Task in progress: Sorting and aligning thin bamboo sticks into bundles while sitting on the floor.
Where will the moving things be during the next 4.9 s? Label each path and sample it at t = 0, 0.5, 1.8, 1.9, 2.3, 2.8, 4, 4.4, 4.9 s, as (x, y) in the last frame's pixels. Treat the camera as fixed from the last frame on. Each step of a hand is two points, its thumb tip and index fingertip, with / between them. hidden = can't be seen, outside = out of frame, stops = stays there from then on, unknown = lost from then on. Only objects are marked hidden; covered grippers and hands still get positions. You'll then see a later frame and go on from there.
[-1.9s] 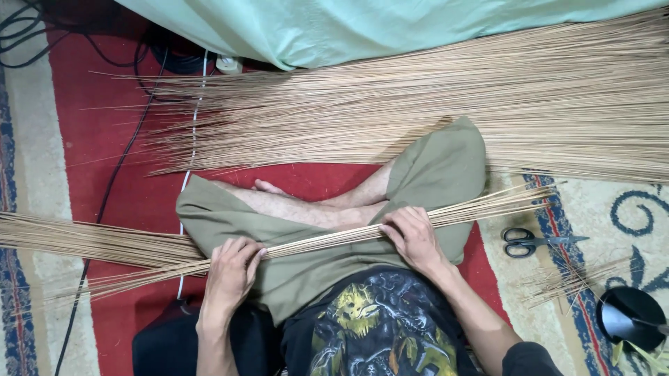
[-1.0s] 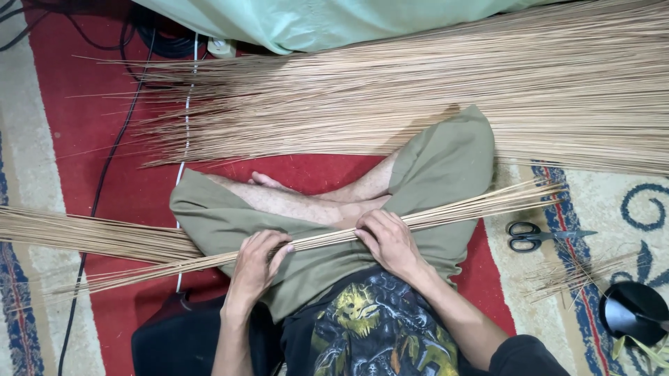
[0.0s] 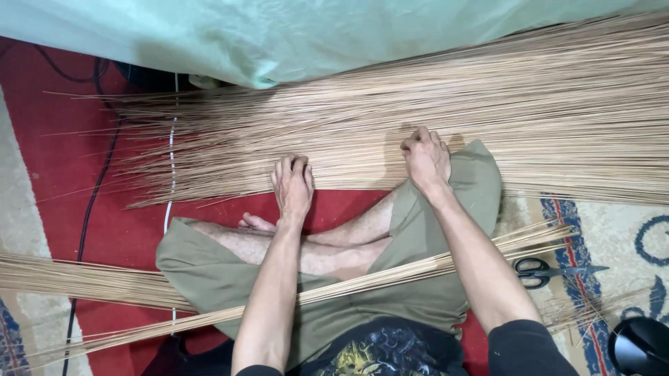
small bundle of bamboo sticks: (334, 290) (334, 290) (334, 290) (334, 290) (320, 290) (320, 292) stops
left hand: (309, 166)/(307, 161) (317, 168)/(313, 160) (294, 298)/(294, 288) (290, 304)/(296, 294) (278, 309)/(281, 302) (300, 309)/(297, 307) (311, 225)/(309, 217) (316, 181)/(313, 167) (315, 177)/(313, 168)
right hand: (405, 153)/(404, 151) (402, 149)/(402, 149) (394, 259)/(392, 255) (385, 269)/(381, 265) (377, 282)/(377, 276) (359, 290)/(358, 287) (382, 207)/(382, 202) (397, 157)/(395, 151) (395, 156)/(394, 158)

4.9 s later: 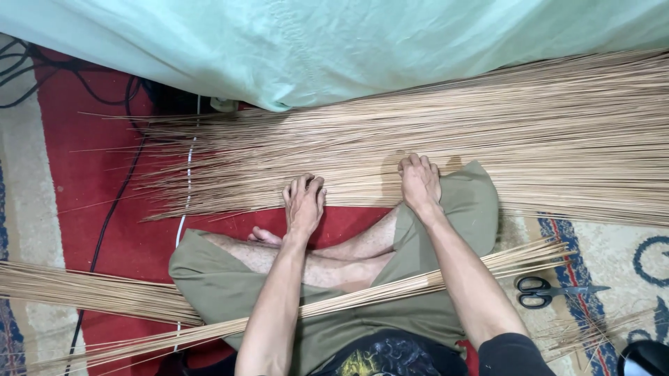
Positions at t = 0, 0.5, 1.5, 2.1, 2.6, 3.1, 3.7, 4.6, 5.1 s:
left hand: (325, 190)/(323, 181) (311, 194)/(313, 190) (276, 298)/(272, 283) (236, 315)/(235, 301) (295, 311)/(299, 294) (287, 305)/(290, 299) (294, 307)/(291, 304) (337, 189)/(334, 177) (335, 185)/(331, 176)
right hand: (402, 171)/(401, 173) (411, 175)/(411, 171) (386, 282)/(382, 275) (398, 267)/(396, 257) (382, 287)/(377, 279) (374, 290)/(376, 288) (372, 290)/(370, 289) (406, 177)/(404, 174) (405, 168)/(405, 167)

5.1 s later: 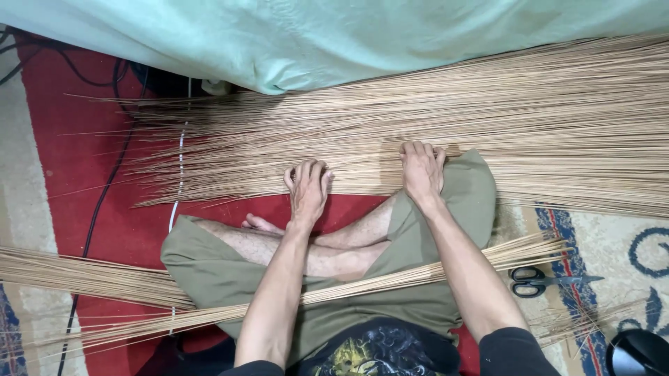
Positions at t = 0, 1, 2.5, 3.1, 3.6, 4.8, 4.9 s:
left hand: (330, 173)/(326, 165) (316, 189)/(316, 186) (247, 304)/(244, 296) (281, 299)/(281, 296) (301, 274)/(296, 264) (330, 182)/(319, 164) (331, 180)/(321, 162)
right hand: (401, 155)/(401, 155) (403, 186)/(393, 170) (410, 262)/(413, 257) (383, 278)/(386, 274) (393, 248)/(394, 240) (407, 155)/(405, 151) (400, 156)/(398, 155)

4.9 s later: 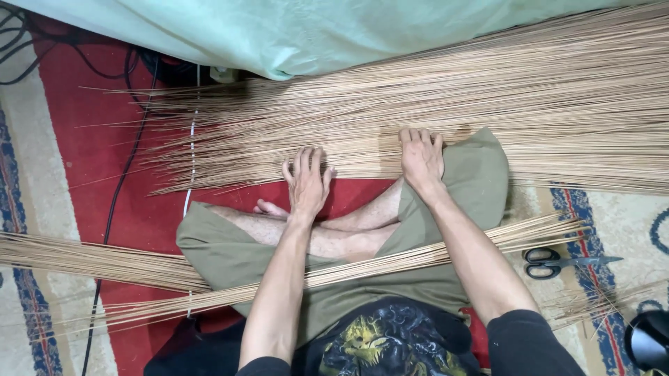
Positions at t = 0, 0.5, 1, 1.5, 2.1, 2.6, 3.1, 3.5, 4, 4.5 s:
small bundle of bamboo sticks: (345, 273) (345, 273) (345, 273) (345, 273) (328, 269) (342, 267) stops
thin bamboo stick: hidden (357, 158) (340, 201) (339, 254) (333, 261) hidden hidden hidden hidden hidden
left hand: (333, 168)/(322, 150) (293, 175)/(300, 165) (224, 222)/(221, 219) (319, 263)/(320, 254) (281, 276)/(282, 266) (307, 254)/(307, 243) (334, 173)/(330, 149) (338, 162)/(331, 144) (335, 162)/(324, 140) (369, 168)/(366, 137)
right hand: (403, 142)/(400, 141) (426, 151)/(426, 144) (427, 194)/(427, 193) (381, 250)/(379, 247) (383, 258)/(385, 253) (391, 231)/(391, 226) (409, 152)/(412, 135) (408, 139)/(408, 130) (396, 143)/(406, 122) (424, 161)/(406, 117)

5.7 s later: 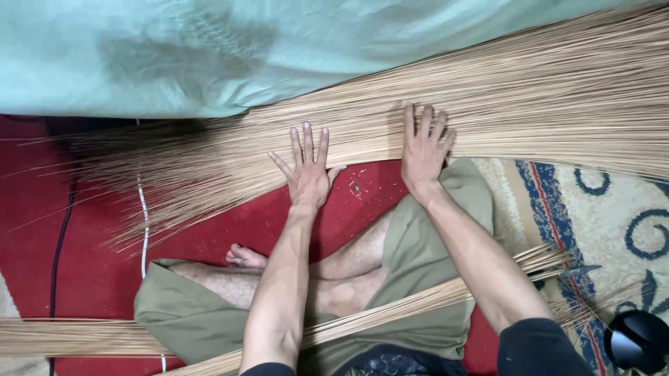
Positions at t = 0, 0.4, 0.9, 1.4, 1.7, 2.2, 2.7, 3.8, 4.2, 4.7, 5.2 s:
large pile of bamboo sticks: (408, 113) (403, 123) (401, 130) (401, 133) (402, 130) (405, 129) (402, 130) (406, 129) (407, 132) (415, 135) (391, 143)
left hand: (342, 167)/(325, 131) (340, 184)/(321, 153) (325, 192)/(313, 116) (329, 188)/(321, 151) (323, 190)/(319, 160) (331, 191)/(313, 137) (317, 187)/(315, 160) (319, 190)/(307, 164) (313, 193)/(315, 163) (334, 203)/(316, 167) (319, 196)/(321, 190)
right hand: (421, 146)/(410, 105) (419, 167)/(417, 131) (357, 134)/(377, 98) (362, 171)/(385, 133) (364, 177)/(383, 142) (370, 145)/(391, 111) (373, 164)/(390, 131) (396, 170)/(411, 135) (410, 182)/(419, 138) (416, 167)/(417, 164) (418, 178)/(415, 173)

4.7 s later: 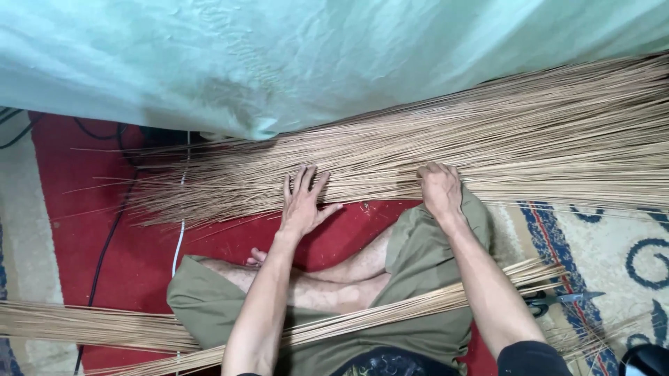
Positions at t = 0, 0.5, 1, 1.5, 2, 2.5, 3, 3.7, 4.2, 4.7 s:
small bundle of bamboo sticks: (337, 325) (337, 325) (337, 325) (337, 325) (320, 323) (321, 318) (332, 318) stops
large pile of bamboo sticks: (416, 150) (394, 155) (394, 155) (394, 155) (394, 155) (394, 155) (394, 155) (395, 144) (395, 150) (393, 144)
thin bamboo stick: hidden hidden (336, 247) (340, 304) (328, 318) hidden hidden hidden hidden hidden
left hand: (343, 207)/(328, 175) (330, 198)/(332, 193) (280, 276)/(279, 265) (295, 328)/(300, 315) (269, 337)/(270, 333) (274, 327)/(273, 324) (318, 224)/(316, 218) (324, 192)/(324, 187) (321, 190)/(316, 174) (299, 194)/(301, 177)
right hand: (418, 181)/(419, 179) (418, 187)/(416, 183) (447, 216)/(444, 210) (394, 288)/(393, 287) (372, 306)/(372, 304) (368, 304)/(366, 301) (395, 200)/(395, 196) (395, 183)/(397, 181) (393, 175)/(398, 154) (392, 170)/(397, 158)

